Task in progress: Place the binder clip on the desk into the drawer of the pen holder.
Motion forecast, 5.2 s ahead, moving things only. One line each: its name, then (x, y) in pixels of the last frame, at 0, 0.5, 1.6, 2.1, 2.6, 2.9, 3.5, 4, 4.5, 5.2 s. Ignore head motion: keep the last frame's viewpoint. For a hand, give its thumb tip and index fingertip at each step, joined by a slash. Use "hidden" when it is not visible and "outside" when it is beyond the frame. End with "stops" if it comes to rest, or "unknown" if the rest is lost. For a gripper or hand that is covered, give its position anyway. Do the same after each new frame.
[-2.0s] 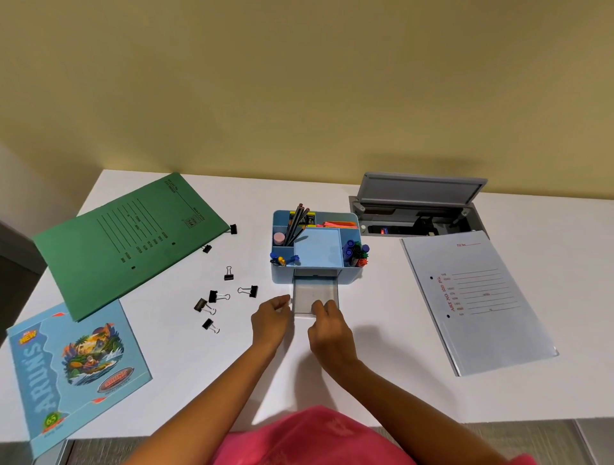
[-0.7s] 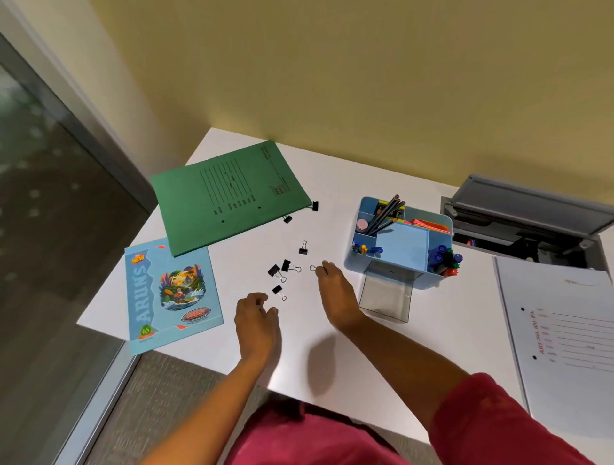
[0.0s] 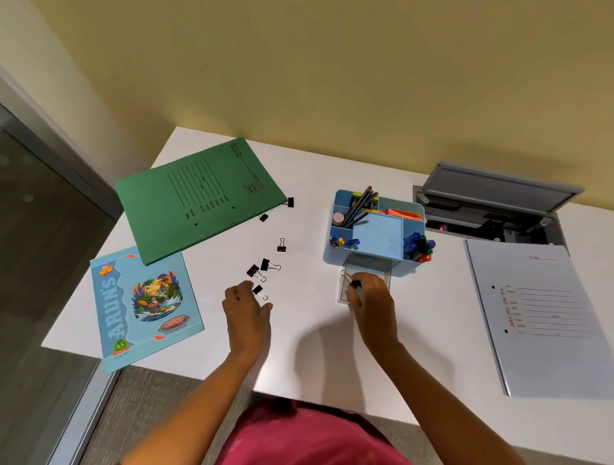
black binder clip: (259, 290) (269, 296) (350, 281) hidden hidden hidden hidden hidden hidden (347, 291)
black binder clip: (282, 246) (282, 246) (282, 246) (282, 246) (282, 246) (283, 246) (292, 272) (355, 285) (369, 284) (371, 288)
black binder clip: (254, 271) (254, 271) (254, 271) (254, 271) (255, 271) (255, 271) (255, 273) (250, 280) (250, 281) (332, 274)
left hand: (268, 307)/(252, 286) (266, 304)/(260, 301) (343, 287)/(344, 287) (365, 293)/(365, 284) (274, 283)/(277, 273) (252, 277)/(252, 261) (250, 273)/(250, 268) (249, 280)/(243, 273) (251, 289)/(247, 281) (325, 274)/(328, 272)
right hand: (351, 288)/(353, 286) (355, 288)/(359, 284) (406, 314)/(405, 303) (404, 308)/(403, 295) (328, 285)/(313, 277) (299, 260)/(278, 237) (310, 303)/(295, 285) (352, 288)/(351, 282) (367, 288)/(368, 281) (396, 300)/(398, 290)

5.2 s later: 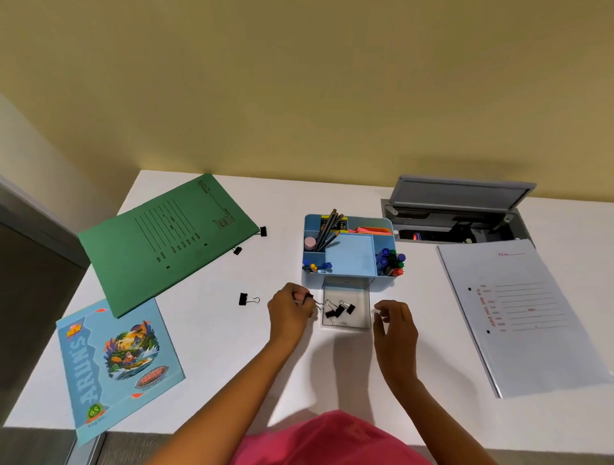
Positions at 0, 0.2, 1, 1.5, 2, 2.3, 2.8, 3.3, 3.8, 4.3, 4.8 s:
black binder clip: (311, 300) (334, 296) (334, 302) (334, 302) (334, 302) (334, 302) (334, 302) (334, 302) (334, 302) hidden hidden
black binder clip: (246, 299) (246, 299) (246, 299) (248, 300) (234, 304) (234, 303) (235, 306) (233, 319) (239, 326) (239, 331) (238, 331)
small black binder clip: (237, 250) (237, 250) (237, 250) (237, 250) (240, 260) (244, 264) (244, 264) (246, 269) (285, 312) (288, 319) (288, 319)
black binder clip: (263, 231) (263, 231) (263, 231) (263, 231) (263, 231) (269, 242) (281, 261) (276, 276) (294, 286) (314, 298) (335, 310)
left hand: (303, 302)/(305, 299) (330, 297)/(331, 293) (300, 299)/(299, 298) (246, 311)/(248, 292) (232, 307)/(236, 296) (234, 307)/(237, 296) (234, 309)/(237, 299) (231, 324)/(235, 312) (231, 331)/(239, 320) (233, 338)/(239, 326) (237, 338)/(236, 327)
right hand: (377, 318)/(377, 308) (387, 325)/(385, 314) (367, 319)/(359, 316) (262, 284)/(246, 261) (250, 270)/(244, 268) (246, 257)/(252, 225) (278, 298)/(271, 273) (269, 291)/(251, 277) (300, 351)/(278, 323) (329, 322)/(314, 299) (347, 315)/(333, 304)

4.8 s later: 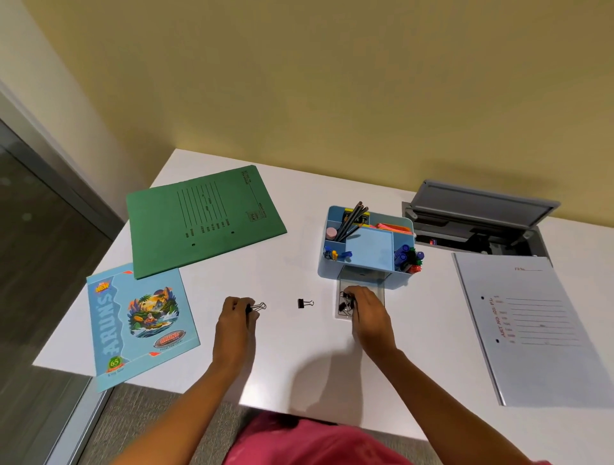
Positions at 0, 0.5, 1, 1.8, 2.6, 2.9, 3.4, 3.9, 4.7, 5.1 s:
clear plastic drawer: (360, 299) (360, 299) (360, 299) (360, 299) (360, 299) (360, 299) (360, 299) (360, 299) (360, 291) (361, 280)
black binder clip: (254, 308) (250, 314) (251, 318) (273, 308) (334, 307) (372, 299) hidden hidden hidden hidden
small black binder clip: (303, 303) (303, 303) (303, 311) (362, 301) hidden hidden hidden hidden hidden hidden
left hand: (253, 313)/(253, 303) (252, 320)/(250, 310) (255, 325)/(251, 313) (275, 316)/(274, 305) (330, 304)/(331, 300) (329, 298)/(333, 298) (338, 296)/(341, 304) (331, 305)/(336, 304) (340, 302)/(333, 300) (338, 288)/(327, 278)
right hand: (361, 305)/(348, 293) (325, 314)/(308, 297) (323, 350)/(305, 333) (371, 311)/(364, 300) (341, 307)/(332, 306) (382, 300)/(376, 295) (373, 305)/(364, 300) (399, 328)/(408, 325) (374, 312)/(376, 309) (377, 304)/(373, 295)

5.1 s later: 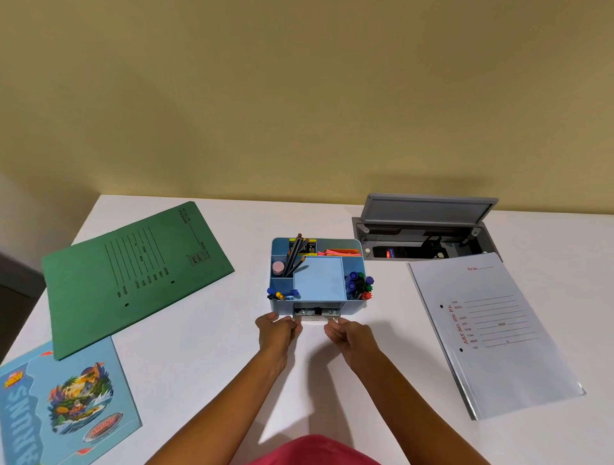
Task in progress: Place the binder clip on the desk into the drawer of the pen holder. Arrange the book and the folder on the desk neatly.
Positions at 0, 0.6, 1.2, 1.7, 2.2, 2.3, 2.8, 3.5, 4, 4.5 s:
blue pen holder: (318, 277) (318, 277) (318, 275) (318, 276) (294, 233) (284, 229) (250, 215) (228, 205) stops
clear plastic drawer: (317, 313) (318, 308) (318, 308) (318, 308) (293, 260) (284, 255) (250, 241) (228, 232) stops
left hand: (294, 326)/(282, 315) (257, 296)/(262, 294) (276, 280)/(274, 275) (269, 287)/(275, 294) (246, 241)/(250, 242) (239, 236)/(245, 236) (206, 223)/(212, 224) (184, 210)/(190, 212) (185, 202)/(190, 210) (183, 241)/(193, 251)
right hand: (335, 337)/(330, 329) (358, 319)/(360, 312) (376, 276)/(374, 277) (359, 268)/(365, 275) (334, 226)/(337, 233) (324, 222)/(328, 228) (286, 210)/(290, 214) (266, 203)/(267, 203) (266, 198)/(269, 205) (289, 228)/(284, 234)

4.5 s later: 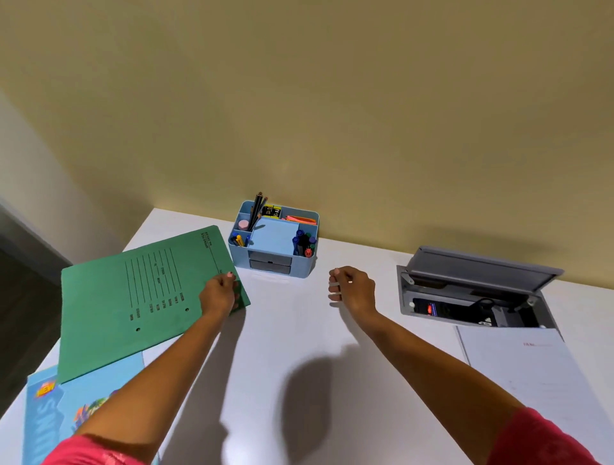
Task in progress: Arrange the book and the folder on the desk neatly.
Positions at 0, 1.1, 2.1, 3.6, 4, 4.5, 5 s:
light blue illustrated book: (77, 412) (79, 446) outside (370, 308) (356, 297) (353, 287) (355, 283)
left hand: (229, 271)/(235, 281) outside outside (328, 342)/(325, 330) (325, 326)/(325, 317) (320, 318)/(315, 295) (326, 336)/(321, 303)
right hand: (337, 272)/(330, 278) (240, 442)/(227, 450) (181, 441)/(187, 441) (397, 344)/(405, 330) (393, 324)/(389, 311) (380, 313)/(386, 300) (367, 329)/(368, 309)

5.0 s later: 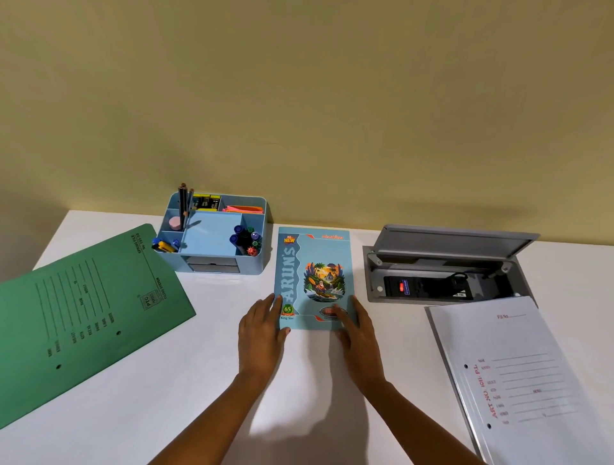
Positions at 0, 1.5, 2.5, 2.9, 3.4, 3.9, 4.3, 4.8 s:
white folder with red print: (515, 382) (515, 382) (515, 382) (515, 382) (509, 390) (517, 381) (545, 348) (606, 337)
left hand: (288, 338)/(279, 302) (255, 407)/(262, 377) (355, 437)/(361, 412) (458, 433)/(454, 411) (490, 422)/(487, 424) (510, 413)/(499, 397) (525, 379)/(511, 360) (574, 368)/(562, 351)
right hand: (331, 327)/(330, 305) (357, 412)/(341, 388) (485, 462)/(481, 436) (576, 448)/(582, 425) (601, 443)/outside (595, 432)/(608, 431) outside outside

